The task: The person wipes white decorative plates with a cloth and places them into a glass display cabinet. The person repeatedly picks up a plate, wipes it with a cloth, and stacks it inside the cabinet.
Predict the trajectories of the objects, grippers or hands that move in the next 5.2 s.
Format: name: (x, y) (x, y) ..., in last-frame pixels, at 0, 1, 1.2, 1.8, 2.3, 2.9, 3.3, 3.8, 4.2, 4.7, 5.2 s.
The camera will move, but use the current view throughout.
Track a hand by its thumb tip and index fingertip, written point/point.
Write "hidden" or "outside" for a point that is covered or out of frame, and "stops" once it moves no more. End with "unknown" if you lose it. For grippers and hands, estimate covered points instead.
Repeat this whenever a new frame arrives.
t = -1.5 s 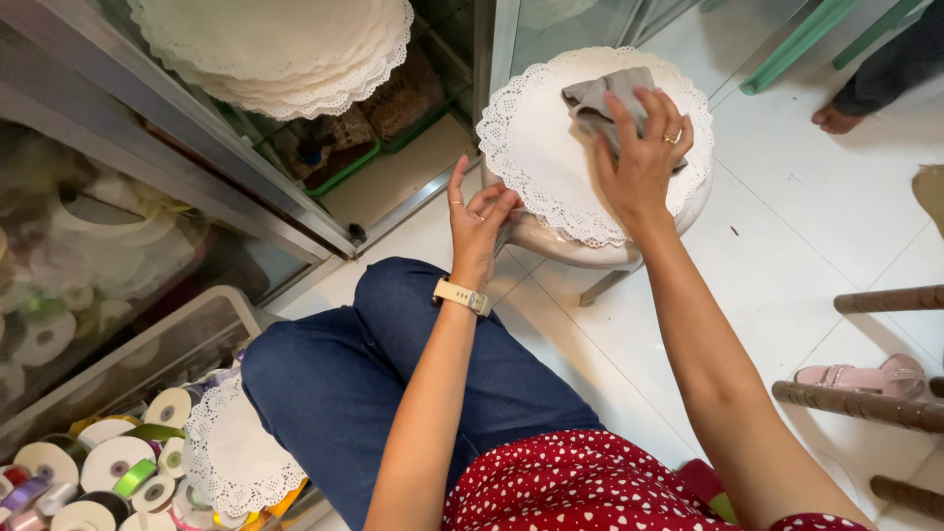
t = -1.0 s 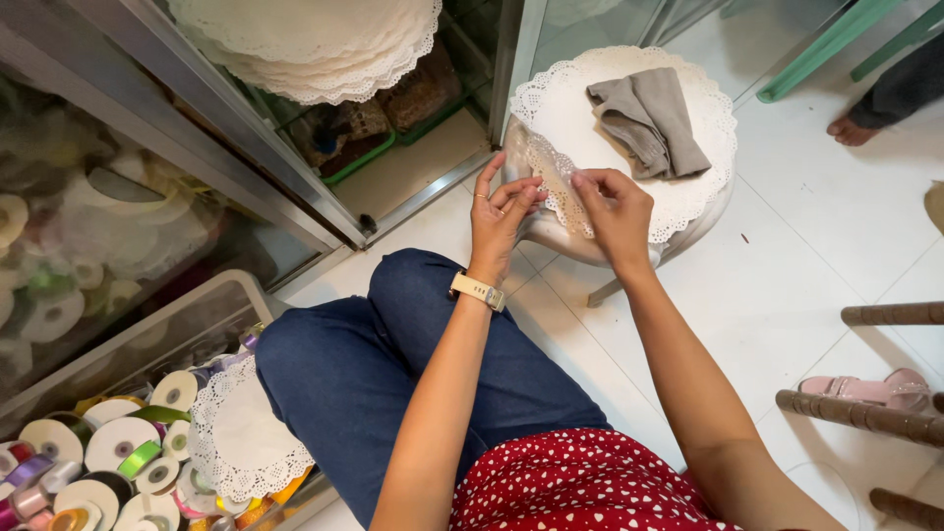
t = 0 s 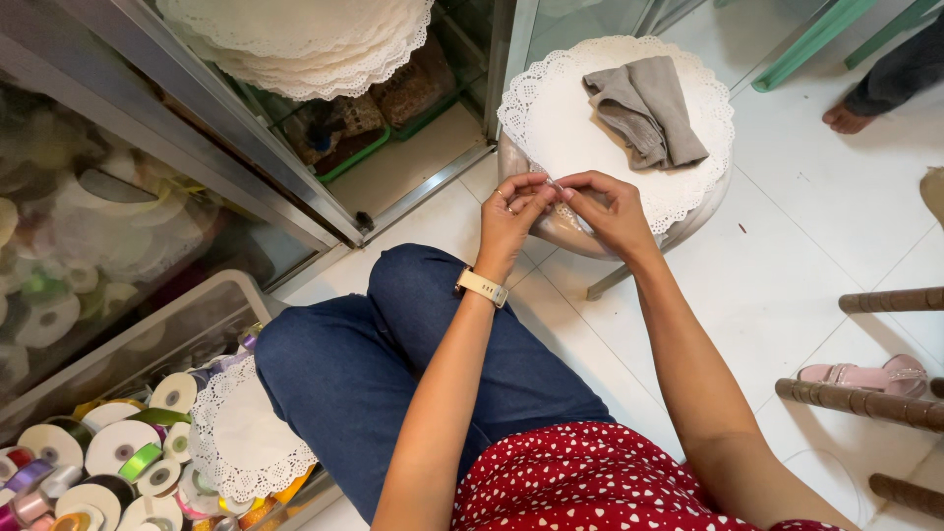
grey cloth: (646, 111) (638, 100) (632, 95) (800, 54) (935, 70) (555, 154) (636, 64) (623, 57) (531, 147) (619, 53) (693, 26)
white lace-edged doily plate: (615, 136) (609, 139) (608, 137) (587, 111) (677, 69) (619, 130) (613, 136) (611, 138) (619, 135) (626, 146) (600, 126)
left hand: (553, 189)/(544, 174) (545, 193)/(519, 186) (544, 197)/(522, 186) (540, 136)/(544, 115) (620, 170)/(644, 171) (598, 231)/(612, 225) (584, 229)/(611, 224) (587, 224)/(610, 224) (610, 224)/(633, 215) (594, 223)/(627, 216) (554, 222)/(595, 208)
right hand: (558, 193)/(552, 182) (608, 132)/(626, 104) (613, 132)/(629, 86) (796, 70)/(843, 45) (916, 85)/outside (583, 189)/(561, 152) (652, 103)/(642, 60) (658, 108)/(641, 57) (575, 169)/(531, 146) (639, 91)/(626, 46) (713, 78)/(707, 18)

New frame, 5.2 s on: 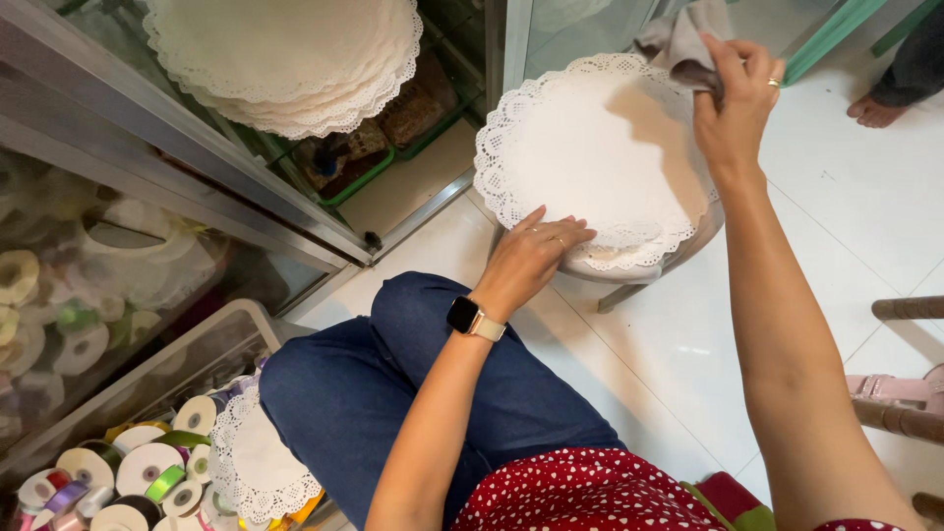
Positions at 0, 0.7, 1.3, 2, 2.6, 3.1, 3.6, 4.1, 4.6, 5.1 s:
grey cloth: (686, 44) (664, 121) stops
white lace-edged doily plate: (593, 152) (608, 193) (550, 265) (536, 160) (483, 109) (376, 58) outside outside outside (269, 2)
left hand: (550, 249)/(591, 235) (506, 211)/(526, 193) (564, 332)/(613, 343) (401, 268)/(412, 222) (411, 205)/(379, 187) (316, 149)/(283, 141) (290, 110)/(261, 87) (292, 103)/(270, 81) (298, 114)/(262, 89) (309, 118)/(269, 90)
right hand: (710, 96)/(700, 36) (714, 143)/(669, 153) (605, 238)/(599, 208) (644, 170)/(658, 150) (594, 120)/(606, 90) (486, 50)/(483, 18) outside (383, 2)/outside (374, 33)/(380, 1) (362, 44)/(357, 11)

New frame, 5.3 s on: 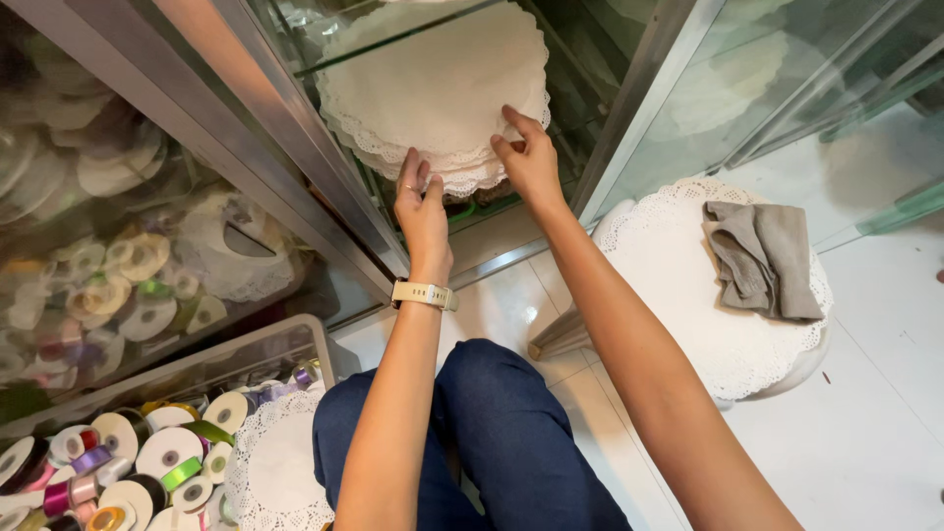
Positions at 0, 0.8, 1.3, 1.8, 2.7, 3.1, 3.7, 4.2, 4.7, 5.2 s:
white lace-edged doily plate: (714, 289) (714, 289) (714, 289) (714, 289) (721, 295) (728, 296) stops
left hand: (438, 181)/(411, 150) (545, 248)/(539, 220) (625, 314)/(646, 306) (664, 359)/(670, 330) (599, 319)/(606, 290) (627, 334)/(637, 300) (679, 386)/(696, 352) (681, 385)/(694, 349) (660, 354)/(670, 336) (644, 342)/(657, 335)
right hand: (495, 136)/(504, 106) (644, 185)/(644, 160) (783, 275)/(785, 257) (727, 284)/(762, 250) (728, 283)/(768, 253) (731, 282)/(767, 252) (738, 281)/(769, 252) (736, 281)/(770, 252) (739, 283)/(768, 251) (743, 284)/(767, 253)

